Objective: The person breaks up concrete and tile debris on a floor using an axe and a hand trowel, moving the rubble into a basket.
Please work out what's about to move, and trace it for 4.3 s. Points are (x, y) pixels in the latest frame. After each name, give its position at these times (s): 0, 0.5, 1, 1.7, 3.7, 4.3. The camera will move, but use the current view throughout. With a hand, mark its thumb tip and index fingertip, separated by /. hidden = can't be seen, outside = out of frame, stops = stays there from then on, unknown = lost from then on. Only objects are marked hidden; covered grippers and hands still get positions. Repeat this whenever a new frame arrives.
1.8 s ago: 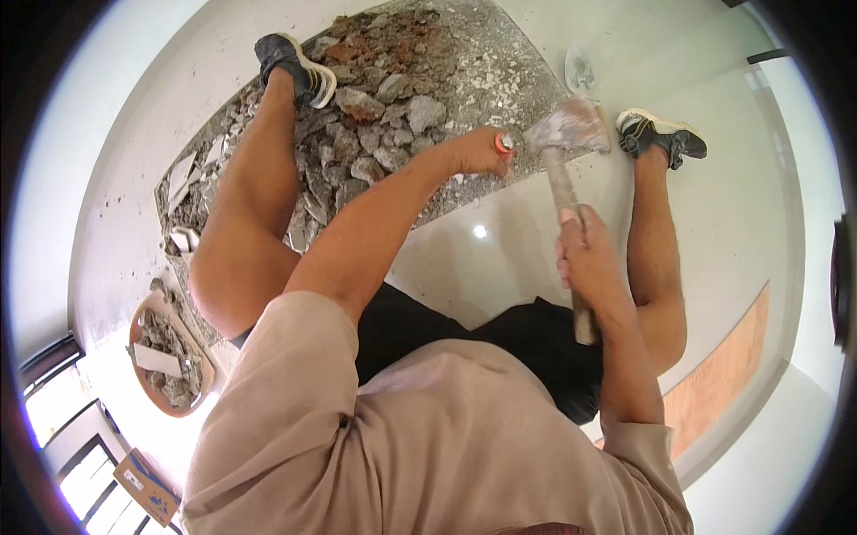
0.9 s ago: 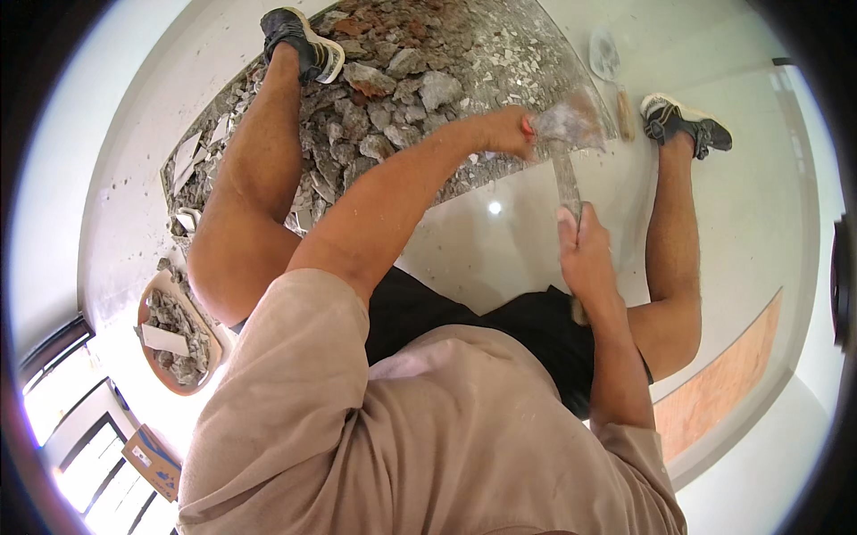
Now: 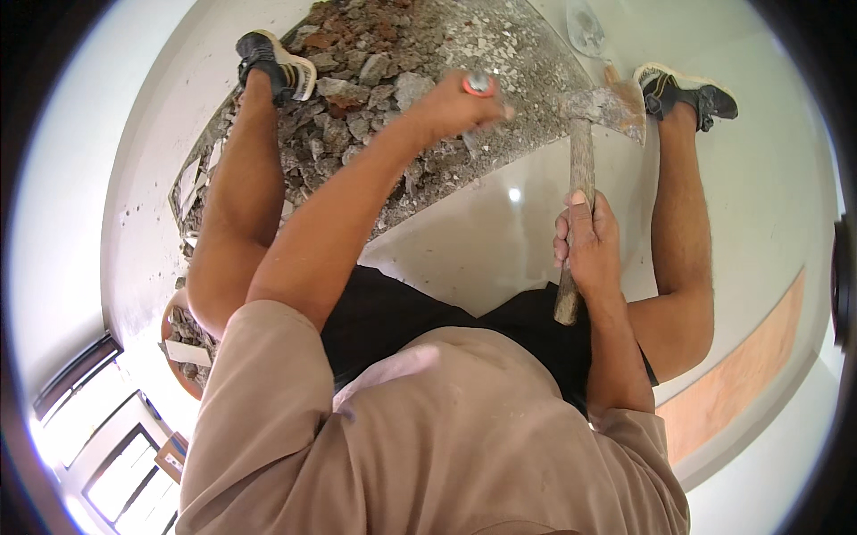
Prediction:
wooden-handled axe: (583, 169) (749, 263) (731, 254) (575, 188) (600, 144) (789, 268)
steel chisel with red grip: (477, 88) (512, 131) (506, 132) (545, 126) (465, 55) (545, 96)
left hand: (506, 119)/(483, 120) (522, 158)/(507, 149) (519, 159)/(503, 149) (544, 133)/(531, 135) (497, 75)/(483, 79) (571, 122)/(549, 115)
right hand: (576, 193)/(570, 211) (644, 230)/(627, 199) (625, 230)/(610, 217) (568, 209)/(563, 224) (590, 170)/(587, 184) (695, 230)/(692, 199)

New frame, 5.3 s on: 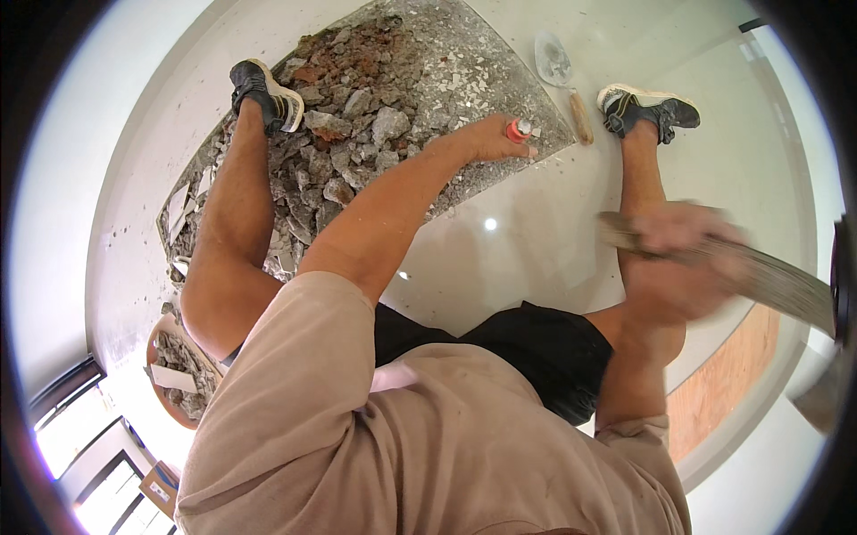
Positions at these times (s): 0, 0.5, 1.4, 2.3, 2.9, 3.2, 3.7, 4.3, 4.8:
wooden-handled axe: (770, 281) (613, 169) (585, 188) (626, 168) (599, 210) (580, 210) (654, 55) outside (705, 6)
steel chisel with red grip: (517, 131) (521, 125) (470, 135) (503, 145) (536, 190) (412, 101) (454, 64) stops
left hand: (536, 156)/(517, 149) (537, 147)/(517, 146) (499, 154)/(489, 147) (512, 175)/(516, 168) (529, 195)/(524, 191) (442, 105)/(425, 117) (485, 72)/(469, 79) stops
right hand: (726, 243)/(712, 207) (594, 195)/(591, 211) (567, 226)/(570, 230) (606, 238)/(604, 247) (587, 246)/(579, 261) (571, 239)/(565, 253) (649, 108)/(621, 122) (616, 28)/(592, 42) (631, 30)/(612, 59)

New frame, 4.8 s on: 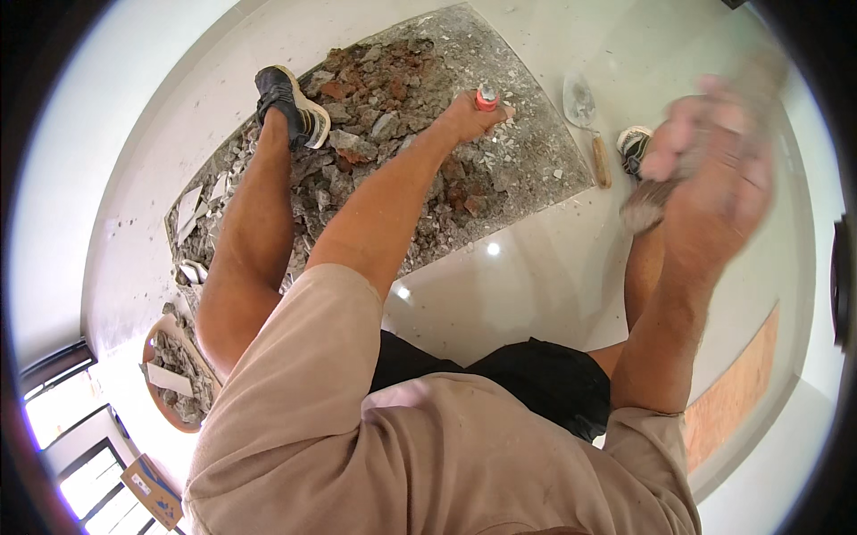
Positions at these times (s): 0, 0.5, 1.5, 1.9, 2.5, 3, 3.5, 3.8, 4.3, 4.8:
wooden-handled axe: (750, 91) (652, 61) (599, 203) (749, 201) (825, 191) (765, 151) (650, 194) (631, 199) (610, 157) (634, 116)
steel chisel with red grip: (485, 100) (488, 109) (479, 94) (536, 125) (547, 126) (543, 129) (540, 127) (531, 129) (509, 75) (520, 84)
left hand: (514, 110)/(497, 121) (513, 124)/(496, 127) (504, 113)/(488, 116) (560, 140)/(542, 143) (567, 148)/(553, 140) (562, 147)/(543, 149) (554, 148)/(541, 144) (520, 142)/(515, 134) (541, 85)/(524, 90) (542, 99)/(528, 100)
right hand: (681, 110)/(654, 128) (591, 129)/(596, 141) (587, 230)/(583, 240) (737, 241)/(709, 213) (792, 219)/(764, 208) (727, 197)/(709, 191) (625, 228)/(621, 238) (616, 224)/(611, 237) (605, 198)/(600, 217) (616, 139)/(630, 132)

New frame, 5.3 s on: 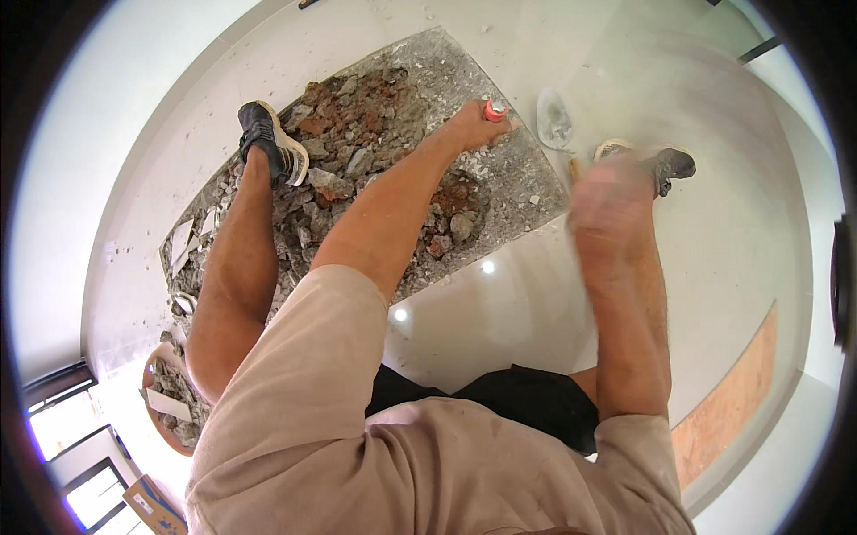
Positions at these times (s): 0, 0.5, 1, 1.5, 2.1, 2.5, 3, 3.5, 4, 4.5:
wooden-handled axe: (577, 149) (562, 154) (549, 158) (597, 183) (589, 194) (604, 119) (526, 65) (534, 99) (592, 195) (721, 196)
steel chisel with red grip: (494, 112) (495, 113) (496, 118) (525, 111) (413, 90) (462, 80) (463, 80) (461, 91) (413, 90) (531, 131)
left hand: (515, 126)/(500, 129) (514, 130)/(498, 135) (516, 134)/(503, 134) (529, 128)/(516, 125) (441, 100)/(435, 108) (489, 88)/(471, 91) (484, 88)/(468, 91) (481, 101)/(469, 101) (429, 101)/(413, 110) (555, 144)/(538, 150)
right hand: (600, 145)/(620, 133) (600, 142)/(597, 140) (549, 171)/(566, 179) (579, 228)/(578, 246) (577, 229)/(572, 242) (606, 173)/(594, 193) (530, 103)/(545, 120) (527, 137)/(543, 149) (579, 239)/(578, 250) (711, 251)/(681, 236)

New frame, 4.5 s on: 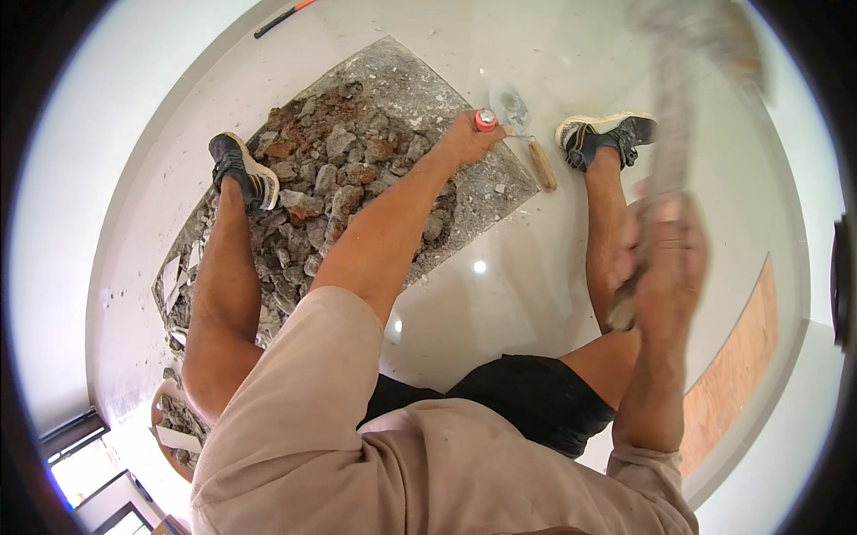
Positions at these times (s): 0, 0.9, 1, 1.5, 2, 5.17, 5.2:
wooden-handled axe: (671, 140) (538, 166) (547, 144) (554, 167) (523, 181) (789, 290) (743, 279)
steel chisel with red grip: (485, 122) (494, 127) (493, 127) (494, 133) hidden (524, 177) (524, 177)
left hand: (510, 130)/(495, 138) (513, 141)/(505, 139) (515, 142)/(506, 138) (515, 145)/(501, 140) (517, 144)/(512, 130) (533, 203)/(523, 195) (533, 203)/(523, 195)
right hand: (669, 198)/(638, 191) (536, 202)/(555, 204) (560, 178)/(579, 174) (556, 194)/(570, 190) (528, 232)/(541, 228) (665, 258)/(653, 256) (643, 254)/(634, 255)

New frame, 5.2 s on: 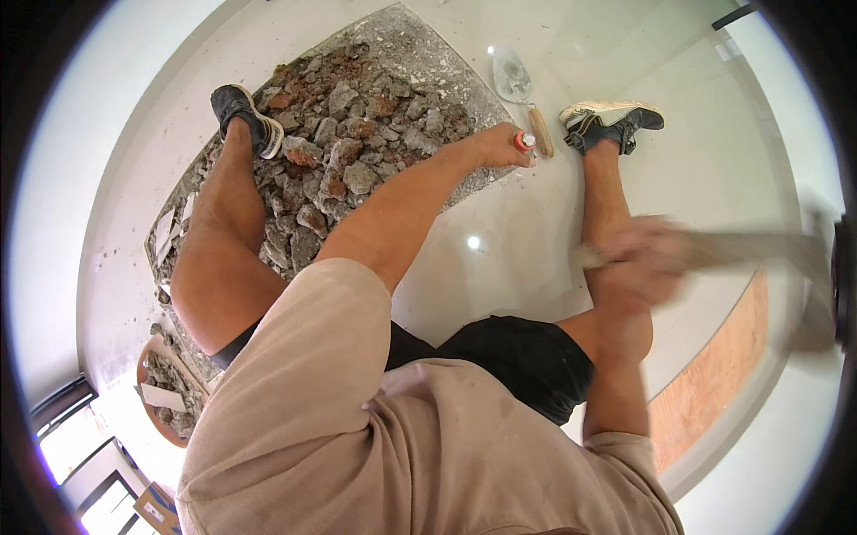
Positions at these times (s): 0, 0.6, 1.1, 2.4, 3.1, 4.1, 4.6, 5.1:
wooden-handled axe: (737, 250) (607, 195) (583, 192) (791, 261) (576, 189) (640, 191) (608, 184) (772, 153)
steel chisel with red grip: (522, 142) (542, 138) (480, 112) (538, 132) (537, 135) (564, 137) (499, 78) (516, 87)
left hand: (529, 168)/(520, 160) (533, 149)/(526, 144) (511, 127)/(490, 132) (557, 157)/(547, 151) (557, 158)/(543, 153) (557, 149)/(548, 147) (536, 96)/(524, 100) (541, 100)/(527, 103)
right hand: (635, 214)/(626, 216) (579, 227)/(577, 233) (569, 225)/(565, 231) (769, 252)/(737, 209) (580, 212)/(584, 210) (618, 220)/(610, 227) (594, 219)/(592, 232) (738, 158)/(704, 116)

